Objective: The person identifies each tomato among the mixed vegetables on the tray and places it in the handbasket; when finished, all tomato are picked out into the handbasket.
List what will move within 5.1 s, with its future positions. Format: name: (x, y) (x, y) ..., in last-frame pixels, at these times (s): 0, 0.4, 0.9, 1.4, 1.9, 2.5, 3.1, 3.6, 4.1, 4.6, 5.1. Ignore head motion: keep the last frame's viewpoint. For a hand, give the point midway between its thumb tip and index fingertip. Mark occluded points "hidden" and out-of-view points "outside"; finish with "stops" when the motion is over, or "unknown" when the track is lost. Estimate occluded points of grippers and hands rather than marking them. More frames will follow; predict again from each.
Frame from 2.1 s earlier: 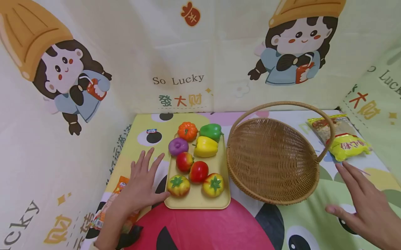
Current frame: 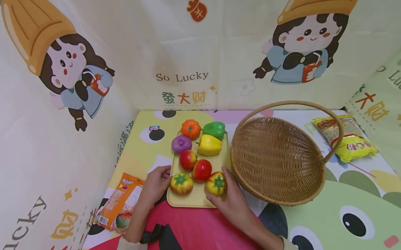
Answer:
red and yellow tomato: (216, 183) (216, 183) (216, 184) (212, 192) (218, 203) (248, 175) (255, 152) stops
right hand: (216, 182) (216, 182) (216, 184) (209, 192) (213, 203) (244, 177) (253, 155) (252, 152) (254, 155) stops

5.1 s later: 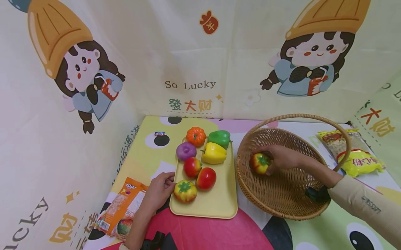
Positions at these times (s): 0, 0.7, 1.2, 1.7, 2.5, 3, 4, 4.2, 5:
right hand: (260, 164) (261, 164) (261, 163) (260, 162) (261, 162) (265, 154) (216, 202) (206, 199) (200, 175)

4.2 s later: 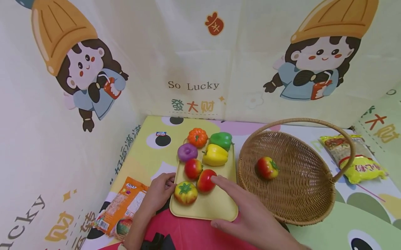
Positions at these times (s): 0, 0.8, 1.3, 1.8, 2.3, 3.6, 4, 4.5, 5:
red and yellow tomato: (207, 181) (207, 180) (206, 179) (208, 182) (210, 183) (232, 183) (257, 176) (261, 175) (260, 175)
right hand: (209, 202) (201, 176) (201, 176) (205, 180) (206, 182) (228, 185) (254, 178) (260, 177) (257, 176)

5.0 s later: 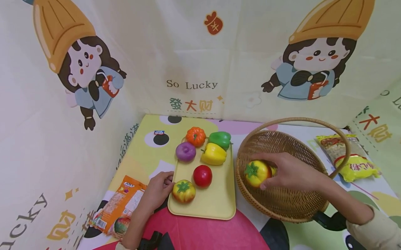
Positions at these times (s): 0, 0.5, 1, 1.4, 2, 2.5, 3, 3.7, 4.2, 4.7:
red and yellow tomato: (258, 174) (256, 166) (252, 166) (251, 167) (256, 170) (257, 170) (259, 171) stops
right hand: (255, 175) (254, 169) (250, 168) (251, 170) (257, 172) (259, 172) (260, 173) (260, 172) (259, 166) (250, 176)

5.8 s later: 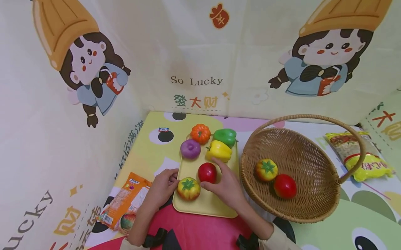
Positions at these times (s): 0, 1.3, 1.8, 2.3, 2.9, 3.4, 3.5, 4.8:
red and yellow tomato: (207, 173) (209, 172) (206, 173) (204, 179) (225, 186) (260, 184) (265, 183) (269, 181)
right hand: (205, 172) (207, 172) (204, 173) (202, 179) (222, 186) (261, 187) (266, 187) (269, 186)

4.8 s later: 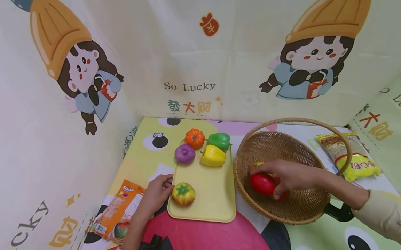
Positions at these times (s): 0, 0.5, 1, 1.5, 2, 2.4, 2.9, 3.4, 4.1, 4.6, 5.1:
red and yellow tomato: (263, 183) (262, 184) (262, 185) (260, 187) (259, 189) stops
right hand: (263, 188) (263, 189) (262, 190) (260, 193) (258, 194) (257, 195) (256, 197) (256, 196) (254, 184) (220, 197) (186, 195)

